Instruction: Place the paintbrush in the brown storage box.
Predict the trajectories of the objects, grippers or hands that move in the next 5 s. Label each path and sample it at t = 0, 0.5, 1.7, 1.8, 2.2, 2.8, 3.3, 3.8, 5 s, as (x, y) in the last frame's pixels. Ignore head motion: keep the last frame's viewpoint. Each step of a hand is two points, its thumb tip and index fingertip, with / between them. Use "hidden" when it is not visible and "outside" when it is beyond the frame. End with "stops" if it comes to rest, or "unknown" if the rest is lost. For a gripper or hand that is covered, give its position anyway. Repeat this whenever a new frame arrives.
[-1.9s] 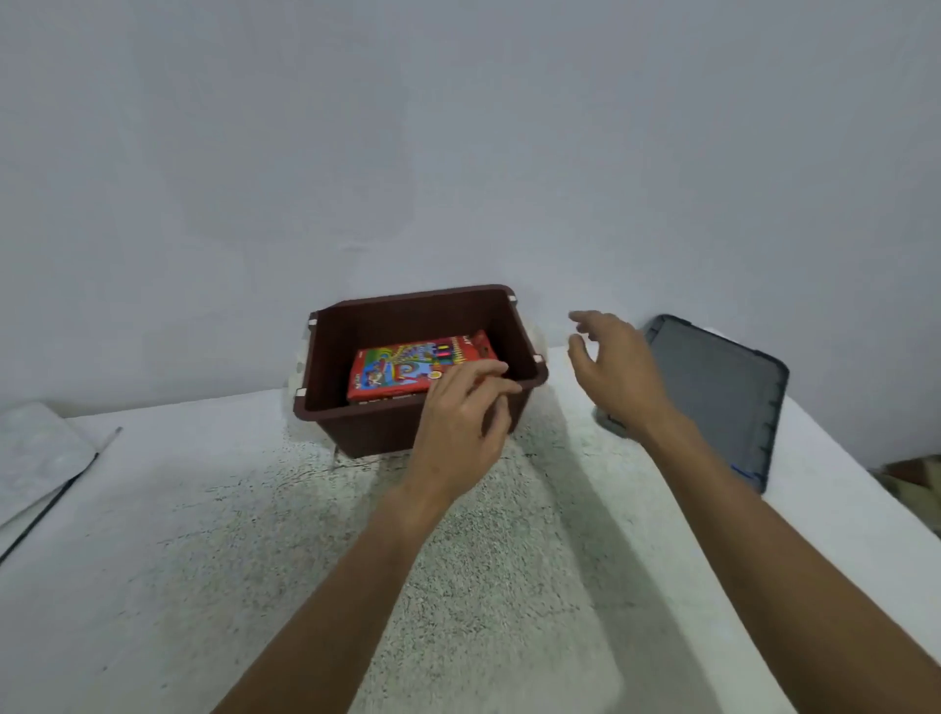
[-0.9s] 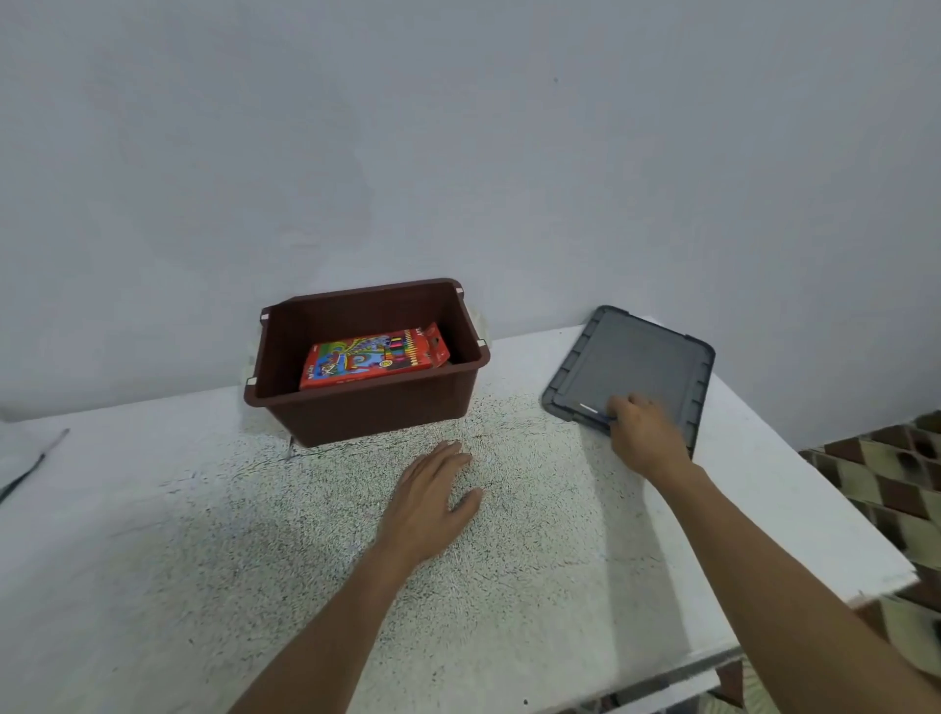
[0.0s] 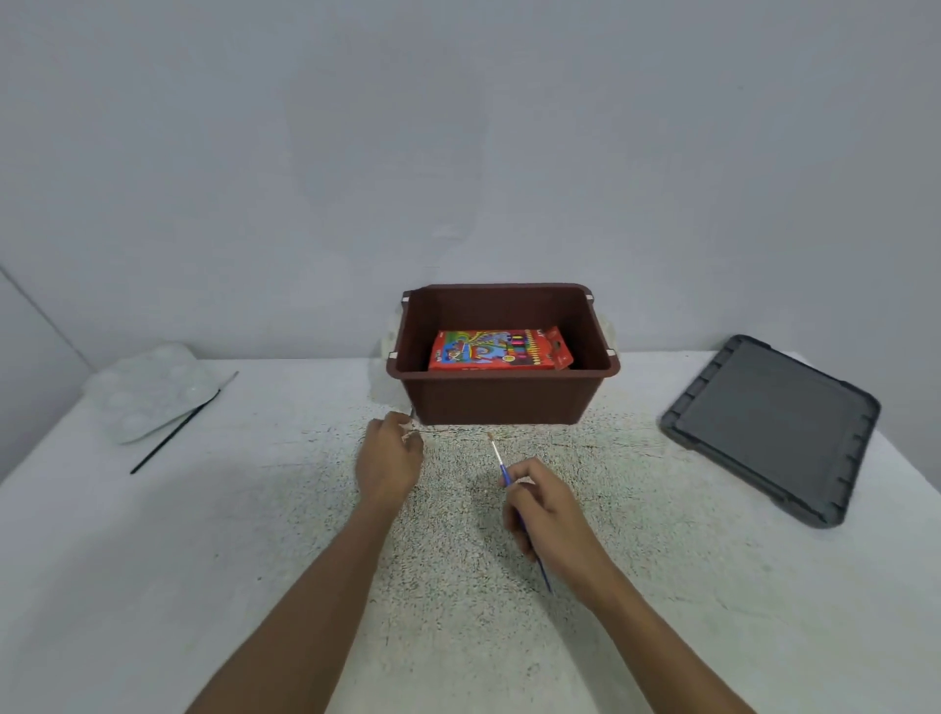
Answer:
brown storage box: (503, 355) (503, 355) (503, 355) (503, 355) (503, 355) (503, 355) (503, 355) (503, 355) (497, 386)
blue paintbrush: (520, 512) (508, 517) (423, 548) (418, 547) (339, 527) (312, 523) (383, 478) (448, 491) (544, 399)
black paintbrush: (410, 417) (410, 414) (443, 573) (440, 573) (376, 552) (357, 553) (413, 493) (465, 488) (546, 380)
thin black paintbrush: (182, 424) (182, 424) (182, 424) (182, 424) (182, 424) (207, 438) (377, 439) (465, 483) (546, 383)
left hand: (413, 432)/(406, 418) (403, 424)/(403, 427) (395, 452)/(400, 428) (352, 441)/(361, 427) (191, 444)/(198, 438) (162, 473)/(177, 458) (371, 497)/(381, 476) (453, 542)/(464, 521) (436, 410)/(437, 400)
right hand: (513, 488)/(501, 492) (507, 499)/(495, 505) (424, 510)/(409, 542) (422, 511)/(404, 542) (361, 495)/(339, 521) (343, 498)/(320, 518) (414, 444)/(389, 454) (473, 449)/(443, 458) (564, 399)/(561, 393)

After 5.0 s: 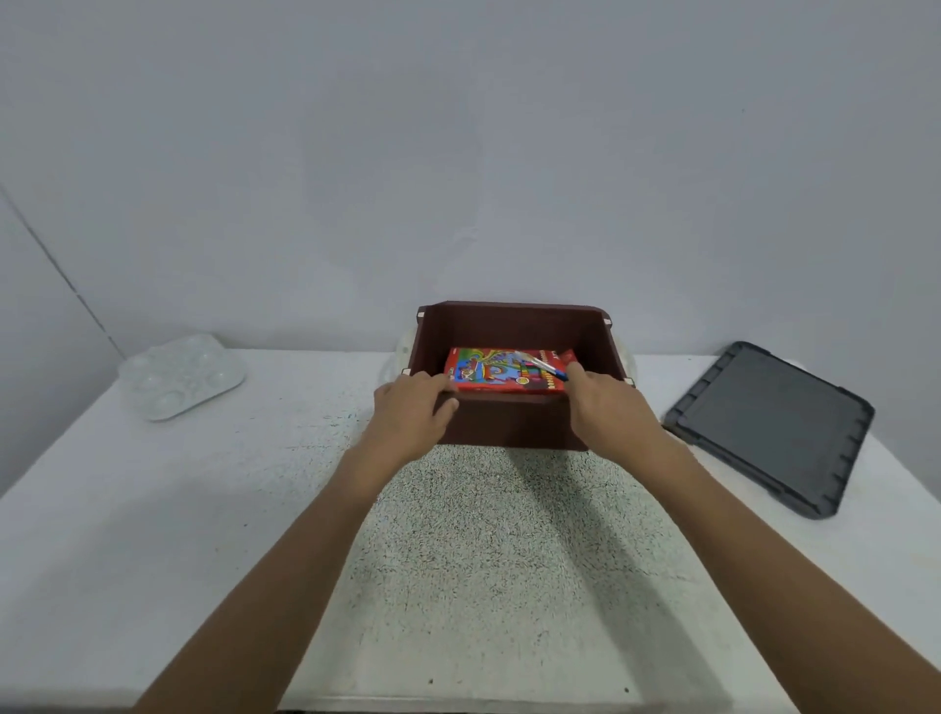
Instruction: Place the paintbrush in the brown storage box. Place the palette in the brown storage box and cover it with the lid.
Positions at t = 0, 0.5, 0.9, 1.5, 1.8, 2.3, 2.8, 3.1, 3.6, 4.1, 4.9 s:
brown storage box: (513, 375) (512, 430) (508, 435) (514, 435) (517, 434) (518, 433) (518, 432) (518, 431) (514, 431) (515, 441) (515, 441)
blue paintbrush: (563, 375) (561, 445) (550, 411) (486, 396) (481, 401) (483, 402) hidden hidden hidden hidden hidden
black paintbrush: (559, 371) (565, 448) (544, 408) hidden hidden hidden hidden hidden hidden hidden hidden
thin black paintbrush: (559, 374) (563, 449) (539, 408) hidden hidden hidden hidden hidden hidden hidden hidden
left hand: (456, 395)/(456, 387) (444, 478)/(449, 472) (452, 443)/(444, 424) (429, 389)/(418, 359) (430, 389)/(418, 358) (431, 390)/(418, 359) (430, 390)/(418, 360) (430, 388)/(419, 358) (418, 373)/(416, 353) (236, 384)/(241, 371) (127, 405)/(131, 407)
right hand: (576, 388)/(573, 384) (575, 466)/(564, 444) (556, 424)/(564, 424) (495, 398)/(495, 394) (491, 404)/(495, 397) (498, 397)/(494, 387) (487, 416)/(484, 397) (481, 417)/(473, 393) (479, 415)/(472, 384) (361, 336)/(352, 330) (214, 388)/(229, 368)

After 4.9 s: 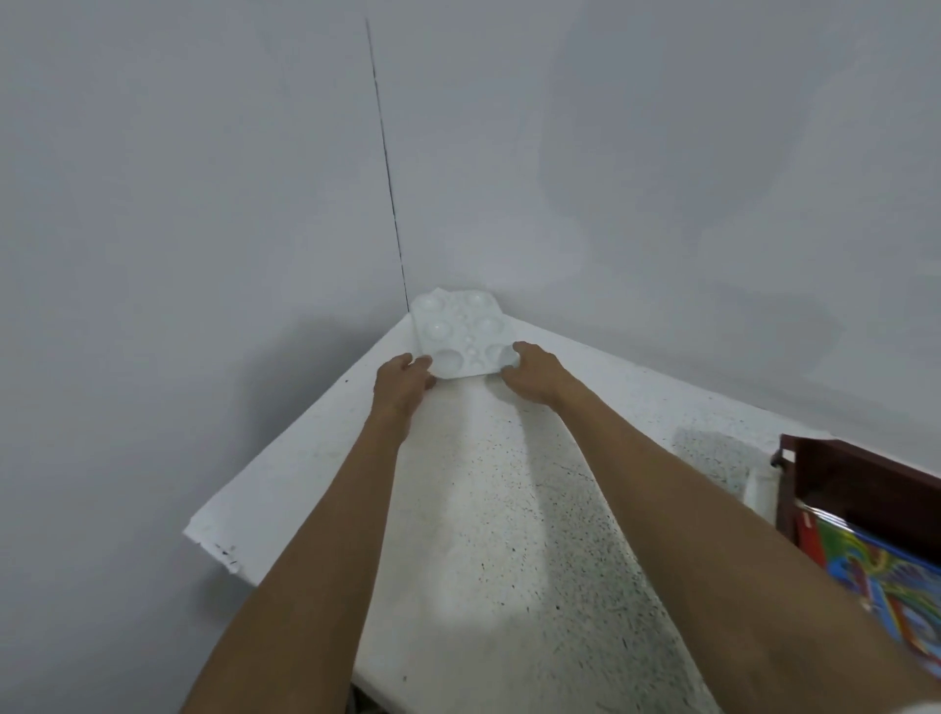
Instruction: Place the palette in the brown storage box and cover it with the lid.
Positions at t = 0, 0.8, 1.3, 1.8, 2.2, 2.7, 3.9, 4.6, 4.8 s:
white paint palette: (463, 334) (676, 359) outside outside outside (940, 623) (924, 626) (870, 604) (870, 604)
left hand: (427, 358)/(424, 358) (607, 356)/(630, 354) (899, 465)/(886, 447) (921, 502)/(929, 480) (914, 613)/outside (870, 631)/(883, 581) outside/(902, 567) outside outside
right hand: (505, 367)/(516, 346) (759, 314)/(737, 319) outside outside outside outside outside outside outside

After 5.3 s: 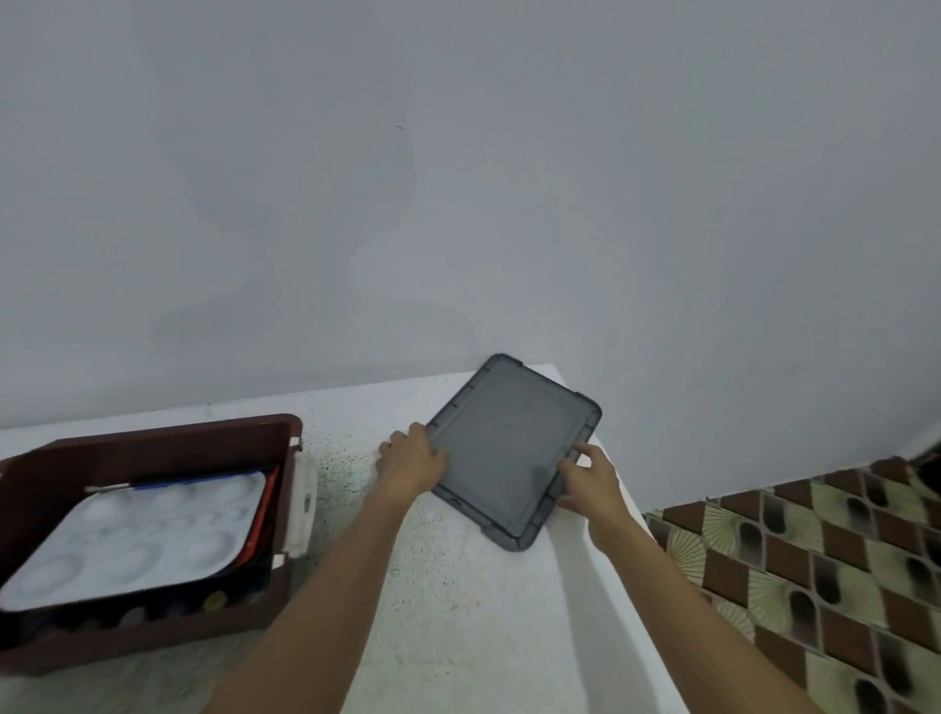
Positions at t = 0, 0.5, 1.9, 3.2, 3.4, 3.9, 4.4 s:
gray plastic lid: (507, 449) (499, 449) (126, 486) (122, 522) (121, 526) (137, 530) (123, 532)
left hand: (442, 449)/(419, 434) (415, 429)/(409, 414) outside outside outside outside/(31, 460) (178, 477)/(210, 426)
right hand: (562, 461)/(567, 447) (569, 469)/(569, 481) (303, 449)/(286, 441) (275, 475)/(280, 460) (274, 482)/(279, 471) (280, 497)/(286, 486) (266, 489)/(259, 491)

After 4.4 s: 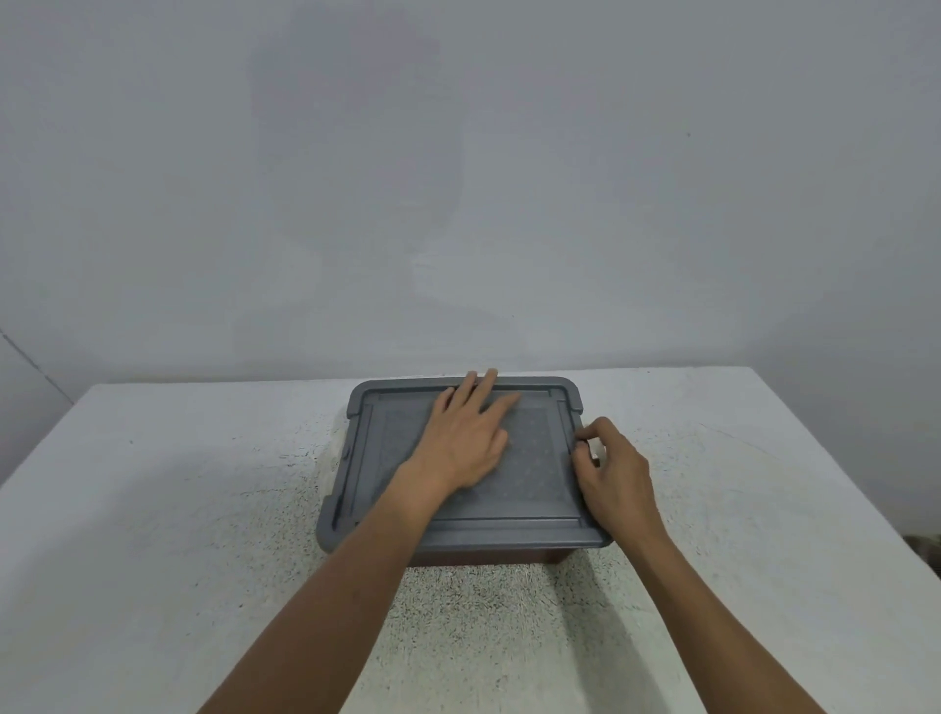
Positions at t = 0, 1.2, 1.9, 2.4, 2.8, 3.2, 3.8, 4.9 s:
brown storage box: (478, 556) (478, 556) (478, 556) (478, 556) (478, 556) (478, 556) (478, 556) (469, 531)
gray plastic lid: (463, 462) (460, 464) (468, 465) (479, 464) (477, 465) (475, 464) (476, 463) (465, 441)
left hand: (499, 424)/(513, 385) (501, 422)/(513, 390) (427, 433)/(390, 381) (381, 408)/(372, 368) (337, 447)/(354, 455) (346, 440)/(372, 457) (358, 433)/(343, 430) (445, 523)/(406, 426)
right hand: (580, 441)/(576, 442) (580, 435)/(581, 422) (531, 407)/(546, 385) (407, 427)/(422, 380) (408, 426)/(423, 381) (406, 425)/(423, 380) (406, 428)/(423, 384) (489, 514)/(505, 439)

